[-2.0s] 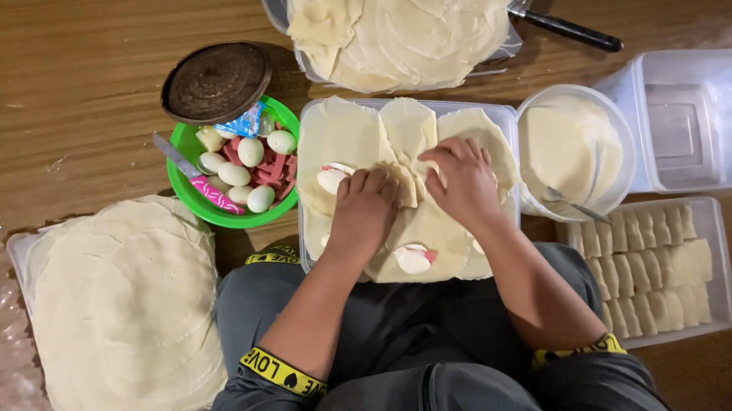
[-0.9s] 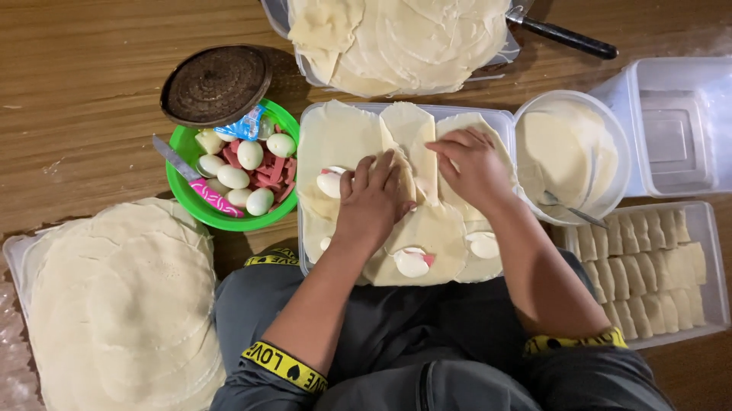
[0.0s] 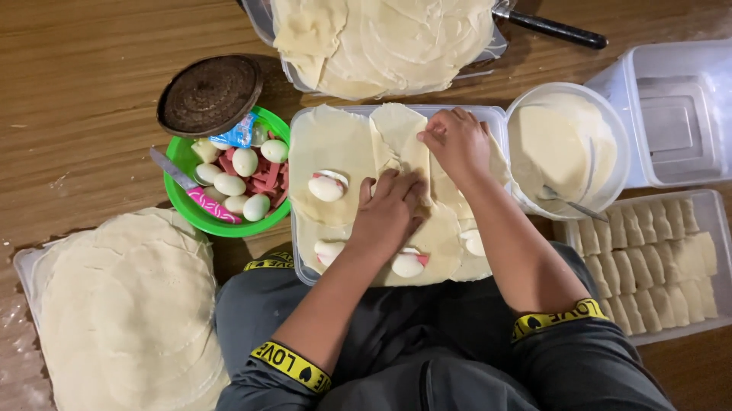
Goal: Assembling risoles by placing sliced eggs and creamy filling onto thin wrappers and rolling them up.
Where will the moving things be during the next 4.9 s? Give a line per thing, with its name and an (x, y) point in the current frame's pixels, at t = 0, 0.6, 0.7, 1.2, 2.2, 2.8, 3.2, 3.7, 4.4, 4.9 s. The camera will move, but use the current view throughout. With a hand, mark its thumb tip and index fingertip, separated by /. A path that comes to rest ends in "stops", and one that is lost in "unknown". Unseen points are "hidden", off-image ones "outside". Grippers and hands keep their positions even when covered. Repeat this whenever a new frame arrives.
filled risole wrapper: (400, 154) (400, 154) (399, 153) (400, 149) (396, 124) (402, 100) (450, 175) (481, 259) (662, 297) (690, 232)
left hand: (415, 224)/(418, 182) (397, 197)/(396, 179) (392, 188)/(392, 177) (388, 166)/(384, 163) (380, 131)/(375, 119) (381, 108)/(384, 93) (402, 142)/(456, 141) (413, 264)/(477, 215) (497, 357)/(504, 316) unknown
right hand: (426, 138)/(431, 134) (410, 189)/(415, 181) (408, 195)/(414, 176) (411, 174)/(413, 162) (412, 130)/(414, 121) (415, 114)/(410, 86) (469, 172)/(470, 119) (483, 304)/(508, 236) (649, 311)/(650, 304) (687, 252)/(703, 239)

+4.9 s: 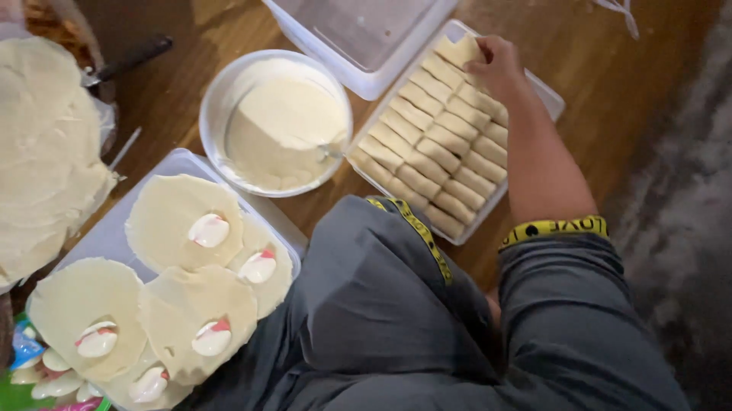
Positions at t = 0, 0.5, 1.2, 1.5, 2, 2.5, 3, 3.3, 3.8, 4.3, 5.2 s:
filled risole wrapper: (459, 50) (443, 35) hidden hidden hidden hidden hidden hidden hidden hidden hidden
filled risole wrapper: (198, 320) (198, 320) (178, 315) (184, 306) (174, 307) (194, 304) (177, 310) (184, 303) (189, 297) (173, 298) (169, 278)
right hand: (470, 70)/(473, 46) (458, 46)/(455, 38) (217, 335)/(222, 326) (218, 306)/(196, 302) (200, 341)/(189, 336) (249, 287)/(247, 283) (201, 332)/(200, 328) (210, 335)/(186, 325) (212, 317)/(195, 308) (192, 307)/(176, 299) (187, 282)/(172, 271)

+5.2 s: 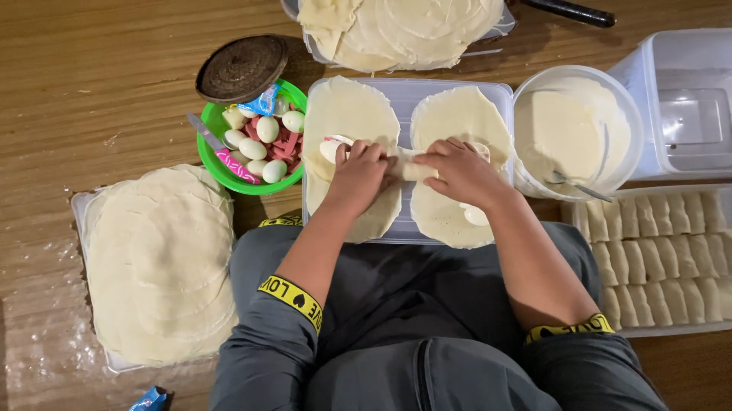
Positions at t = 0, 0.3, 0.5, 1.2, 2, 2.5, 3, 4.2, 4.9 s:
filled risole wrapper: (412, 167) (415, 154) (418, 151) (431, 194) (522, 239) (608, 308) hidden hidden hidden
filled risole wrapper: (350, 120) (350, 120) (350, 120) (350, 120) (350, 120) (350, 120) (350, 120) (341, 138) (345, 138)
left hand: (394, 182)/(388, 169) (396, 145)/(385, 143) (404, 149)/(401, 139) (439, 201)/(441, 171) (450, 282)/(473, 221) (410, 271)/(414, 251) (325, 148)/(323, 136) (319, 162)/(317, 164) (326, 154)/(318, 155)
right hand: (430, 183)/(422, 165) (432, 153)/(433, 148) (432, 161)/(429, 142) (424, 255)/(435, 172) (539, 249)/(526, 212) (609, 322)/(621, 326) (644, 296)/(654, 281) (339, 163)/(330, 157) (360, 174)/(349, 151)

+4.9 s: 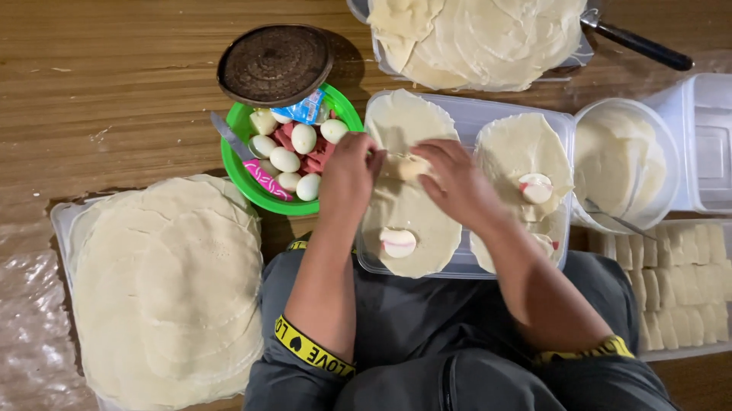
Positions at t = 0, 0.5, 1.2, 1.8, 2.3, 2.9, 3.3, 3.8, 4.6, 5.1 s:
filled risole wrapper: (408, 139) (420, 141) (411, 143) (403, 140) (414, 138) (418, 128) (415, 134) (414, 129) (422, 112) (417, 119)
left hand: (387, 156)/(374, 155) (407, 183)/(404, 164) (395, 189)/(402, 149) (386, 185)/(391, 163) (402, 168)/(396, 151) (420, 172)/(411, 154) (394, 174)/(395, 153) (406, 130)/(395, 124) (412, 109)/(407, 100) (402, 135)/(395, 117)
right hand: (423, 181)/(414, 155) (439, 176)/(435, 172) (427, 132)/(423, 122) (403, 141)/(408, 136) (417, 181)/(421, 156) (435, 129)/(448, 131) (428, 145)/(431, 138) (428, 143)/(428, 137) (434, 120)/(428, 101) (430, 144)/(428, 114)

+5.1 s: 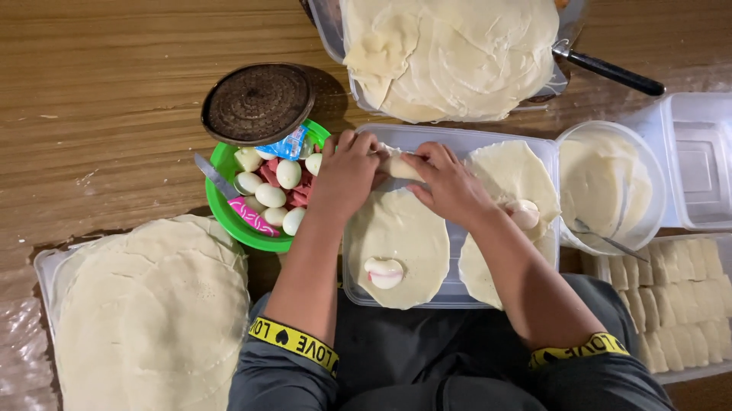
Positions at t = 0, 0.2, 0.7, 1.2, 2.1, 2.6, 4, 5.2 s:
filled risole wrapper: (397, 164) (404, 163) (406, 145) (551, 311) (657, 358) (602, 349) hidden hidden
filled risole wrapper: (397, 249) (397, 249) (397, 249) (397, 249) (397, 249) (397, 249) (414, 294) (438, 301)
left hand: (384, 178)/(377, 162) (387, 170)/(386, 148) (383, 161)/(391, 134) (421, 246)/(506, 232) (708, 408)/(687, 359) (531, 364)/(527, 340) (373, 301)/(369, 298) (405, 310)/(401, 306)
right hand: (412, 187)/(407, 159) (424, 173)/(422, 159) (422, 154)/(420, 134) (532, 400)/(535, 279) (667, 371)/(657, 334) (604, 366)/(603, 349) (417, 283)/(420, 279) (453, 301)/(449, 297)

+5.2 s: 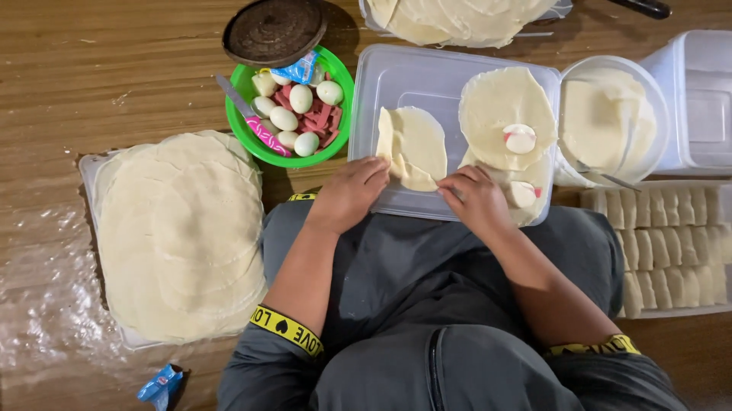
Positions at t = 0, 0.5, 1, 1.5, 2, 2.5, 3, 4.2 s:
filled risole wrapper: (411, 148) (410, 147) (409, 146) (411, 138) (412, 151) (410, 162) (415, 160) (466, 172)
left hand: (388, 178)/(385, 176) (384, 186)/(394, 158) (391, 171)/(389, 148) (403, 155)/(398, 147) (406, 164)/(407, 149) (399, 163)/(394, 155) (400, 178)/(399, 158) (466, 168)/(493, 155)
right hand: (444, 191)/(440, 185) (416, 178)/(410, 174) (402, 183)/(405, 165) (419, 165)/(415, 160) (438, 168)/(428, 158) (433, 168)/(430, 158) (438, 173)/(430, 156) (508, 256)/(514, 160)

